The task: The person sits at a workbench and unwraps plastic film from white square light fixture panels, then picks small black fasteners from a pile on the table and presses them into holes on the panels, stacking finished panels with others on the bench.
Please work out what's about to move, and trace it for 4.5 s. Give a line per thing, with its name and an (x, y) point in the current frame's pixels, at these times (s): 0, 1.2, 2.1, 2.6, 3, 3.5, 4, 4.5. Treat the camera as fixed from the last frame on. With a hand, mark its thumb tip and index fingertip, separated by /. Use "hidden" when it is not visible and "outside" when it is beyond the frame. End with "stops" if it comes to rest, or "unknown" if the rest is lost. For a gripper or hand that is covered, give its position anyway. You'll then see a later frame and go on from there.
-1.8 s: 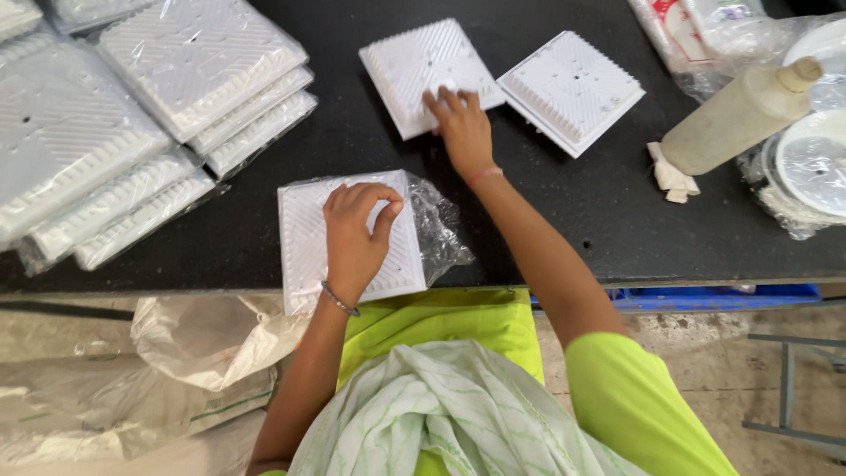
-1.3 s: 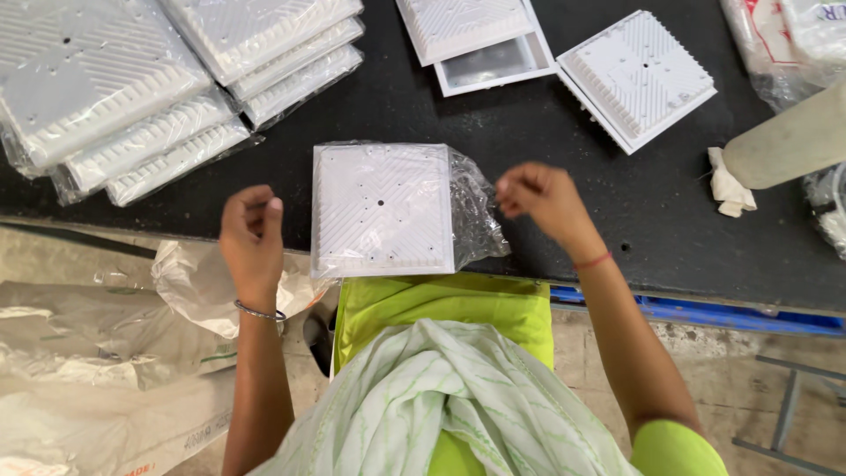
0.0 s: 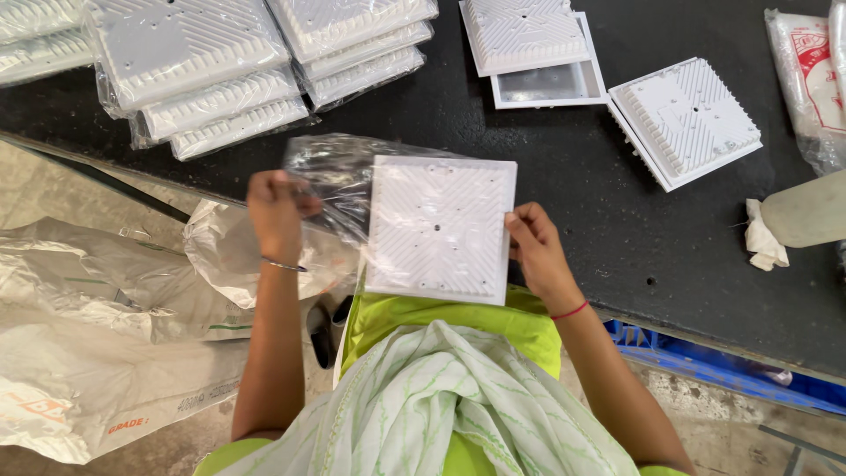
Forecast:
white square ribbed panel: (439, 227) (463, 171) (429, 172) (403, 172) (409, 165) stops
clear plastic wrapper: (341, 185) (202, 235) hidden hidden hidden hidden hidden hidden
left hand: (279, 168)/(287, 176) (231, 259)/(230, 269) (261, 227)/(243, 216) (227, 247)/(211, 231) (266, 235)/(248, 217) (275, 227)/(272, 217) (314, 166)/(308, 155) (316, 172)/(312, 164)
right hand: (510, 218)/(509, 223) (548, 172)/(546, 176) (498, 171)/(495, 175) (462, 152)/(465, 162) (511, 210)/(511, 209) (603, 248)/(607, 248) (608, 252)/(613, 252) (596, 251)/(600, 252)

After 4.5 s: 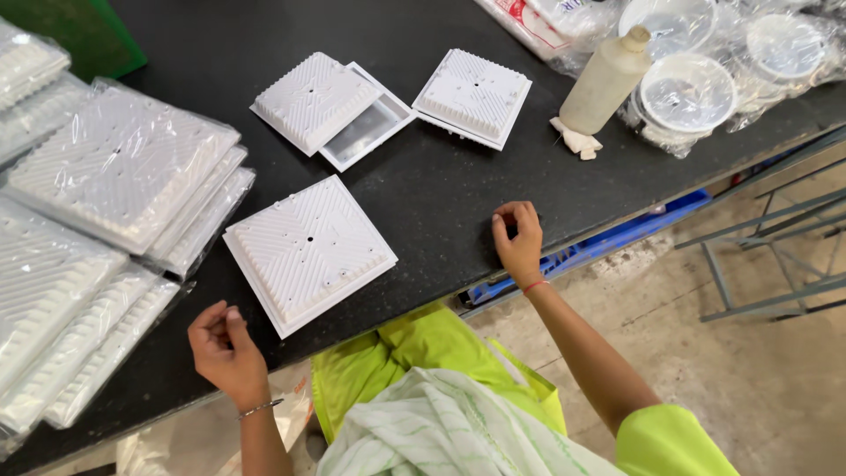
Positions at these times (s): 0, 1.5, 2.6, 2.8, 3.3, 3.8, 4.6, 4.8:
white square ribbed panel: (315, 100) (315, 100) (315, 100) (314, 97) (345, 107) (365, 105) (346, 110) (313, 113)
white square panel with grey interior: (364, 127) (364, 127) (364, 127) (364, 127) (364, 127) (364, 127) (364, 141) (333, 144)
white square ribbed panel: (472, 97) (471, 97) (501, 59) stops
left hand: (232, 312)/(222, 308) (201, 338)/(192, 337) (240, 314)/(228, 311) (238, 312)/(231, 309) (245, 309)/(239, 306) (246, 308)/(242, 306) stops
right hand: (498, 215)/(501, 214) (451, 152)/(456, 107) (369, 133)/(365, 91) (312, 136)/(303, 98) (352, 166)/(336, 114) (384, 161)/(356, 115) (400, 135)/(385, 101) (370, 135)/(355, 102)

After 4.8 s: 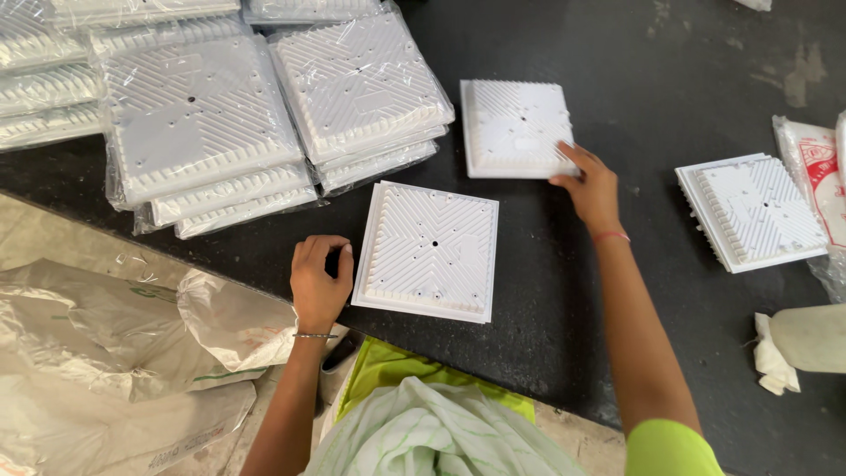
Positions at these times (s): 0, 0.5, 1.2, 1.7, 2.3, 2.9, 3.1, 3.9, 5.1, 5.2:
white square ribbed panel: (430, 250) (430, 250) (430, 250) (427, 241) (450, 243) (556, 161) (529, 91) (487, 66) (486, 74) (486, 74)
white square ribbed panel: (518, 127) (486, 93) (480, 151) stops
white square panel with grey interior: (513, 169) (484, 137) (485, 136) (485, 136) (485, 136) hidden hidden hidden hidden hidden
left hand: (346, 248)/(345, 246) (343, 246)/(342, 243) (347, 241)/(342, 234) (374, 237)/(348, 216) (409, 246)/(391, 231) (402, 266)/(364, 230) (402, 269)/(370, 238) (394, 273)/(377, 251) stops
right hand: (550, 181)/(562, 144) (521, 140)/(534, 100) (537, 271)/(611, 215) (480, 265)/(502, 241) (495, 280)/(509, 254) (611, 191)/(606, 173) (583, 107)/(582, 96) (537, 67)/(534, 66) (470, 63)/(477, 62) (460, 94)/(460, 102)

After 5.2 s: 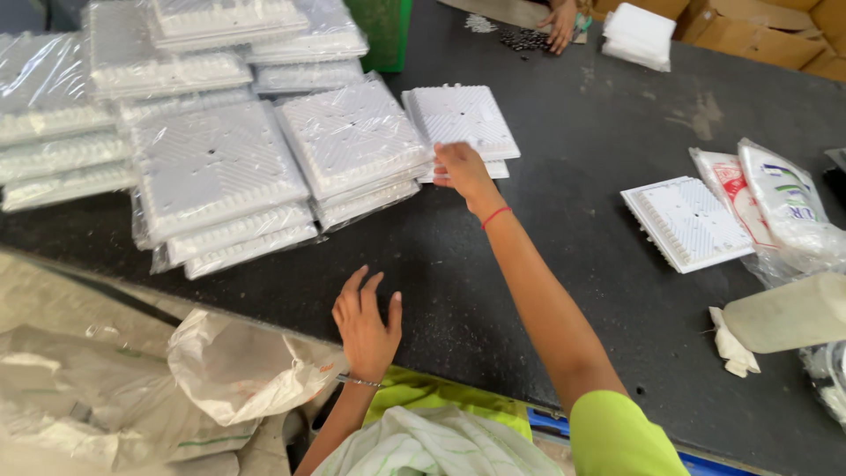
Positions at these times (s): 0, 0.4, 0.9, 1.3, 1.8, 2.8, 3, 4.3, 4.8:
white square ribbed panel: (353, 135) (353, 135) (440, 165) (497, 258) (507, 282) (454, 267) (450, 262) (456, 264) (461, 263)
clear plastic wrapper: (353, 135) (353, 135) (441, 160) (496, 254) (507, 278) (454, 263) (450, 259) (463, 258) (484, 255)
left hand: (396, 295)/(378, 275) (398, 294)/(383, 275) (388, 285)/(374, 270) (423, 271)/(422, 265) (420, 308)/(417, 292) (450, 231)/(447, 213) (443, 224)/(439, 218) (440, 219)/(431, 216) (437, 184)/(436, 185)
right hand: (439, 142)/(438, 150) (430, 134)/(426, 139) (545, 141)/(544, 151) (582, 233)/(572, 235) (575, 210)/(575, 222) (466, 229)/(463, 214) (462, 223)/(463, 216) (480, 211)/(484, 203) (547, 224)/(552, 224)

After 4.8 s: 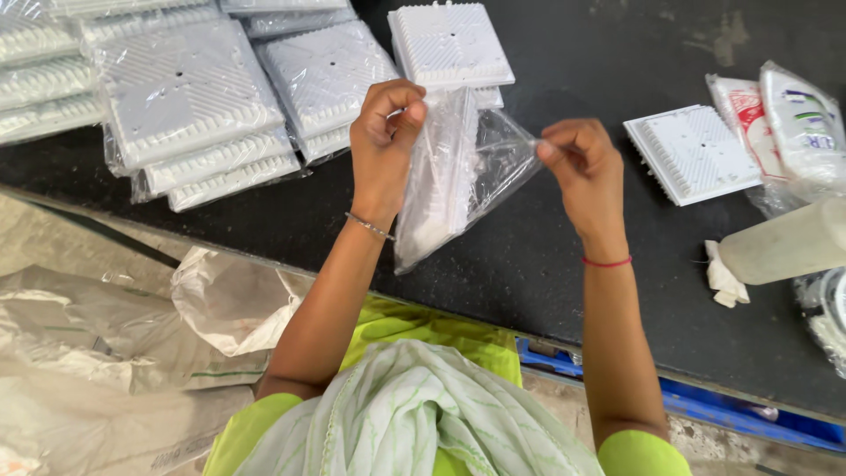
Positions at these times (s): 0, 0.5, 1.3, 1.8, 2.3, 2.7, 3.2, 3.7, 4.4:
white square ribbed panel: (439, 178) (458, 206) (449, 232) (462, 235) (468, 242) (495, 229) (527, 214) (526, 218) (518, 237)
clear plastic wrapper: (463, 169) (483, 201) (487, 241) (487, 238) (490, 244) (442, 206) (258, 242) (223, 292) hidden
left hand: (422, 105)/(422, 107) (499, 147)/(492, 145) (567, 231)/(557, 228) (404, 158)/(398, 163) (428, 179)/(424, 185) (374, 156)/(376, 163) (116, 285)/(130, 258) (257, 274)/(207, 274) (259, 271)/(254, 266)
right hand: (541, 149)/(547, 149) (533, 183)/(520, 176) (538, 250)/(532, 248) (526, 241)/(524, 232) (506, 244)/(518, 218) (535, 234)/(535, 217) (562, 216)/(553, 196) (558, 219)/(552, 202) (562, 243)/(557, 235)

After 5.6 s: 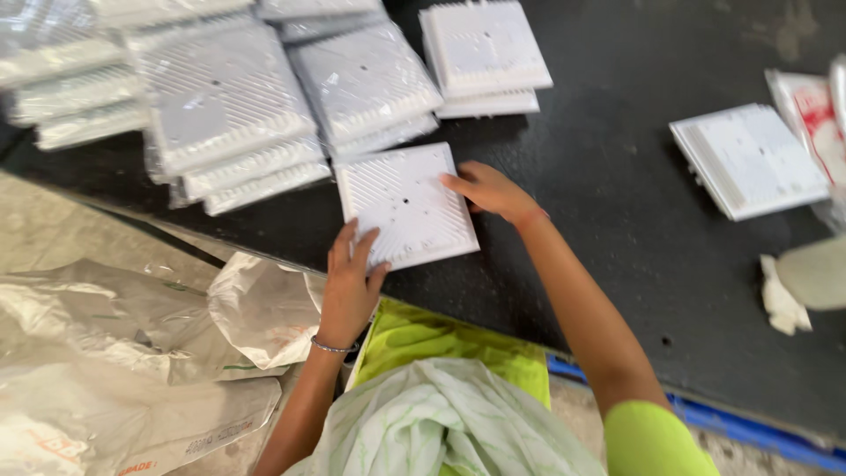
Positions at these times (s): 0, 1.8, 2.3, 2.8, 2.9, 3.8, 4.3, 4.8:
handful of small black fasteners: hidden hidden hidden (541, 57) (583, 113) (617, 241) (607, 239) (607, 237)
right hand: (445, 179)/(454, 177) (547, 263)/(558, 245) (550, 233)/(558, 212) (596, 193)/(600, 181) (624, 196)/(624, 186) (650, 243)/(649, 231) (645, 262)/(652, 249) (640, 262)/(638, 255)

